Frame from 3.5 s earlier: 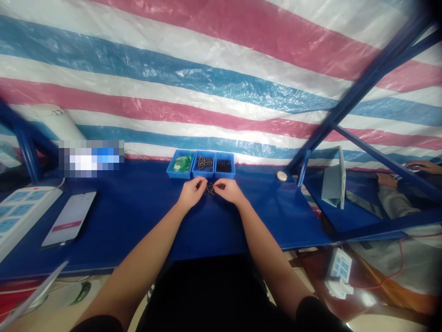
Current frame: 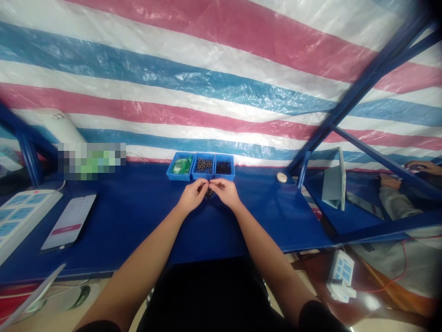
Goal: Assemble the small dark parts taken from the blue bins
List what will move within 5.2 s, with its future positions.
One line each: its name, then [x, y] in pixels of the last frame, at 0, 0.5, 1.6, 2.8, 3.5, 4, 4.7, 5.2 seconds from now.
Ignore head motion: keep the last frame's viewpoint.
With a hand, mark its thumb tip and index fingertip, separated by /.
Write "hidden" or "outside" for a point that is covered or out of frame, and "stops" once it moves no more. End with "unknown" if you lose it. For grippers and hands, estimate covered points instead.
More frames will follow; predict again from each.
left hand: [208, 186]/[209, 185] [208, 186]/[208, 187] [208, 185]/[207, 191] [208, 185]/[204, 194] [207, 185]/[204, 193] [207, 185]/[207, 189] stops

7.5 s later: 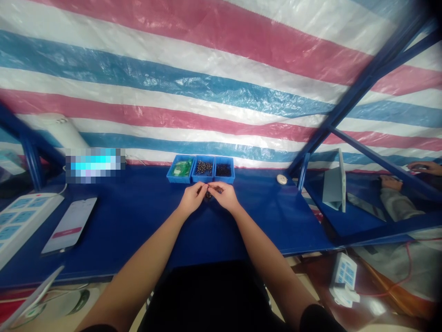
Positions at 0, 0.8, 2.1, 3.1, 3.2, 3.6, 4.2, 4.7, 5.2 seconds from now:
small dark bead assembly: [207, 185] [207, 186] [198, 183] [201, 183] [201, 183] [206, 185] stops

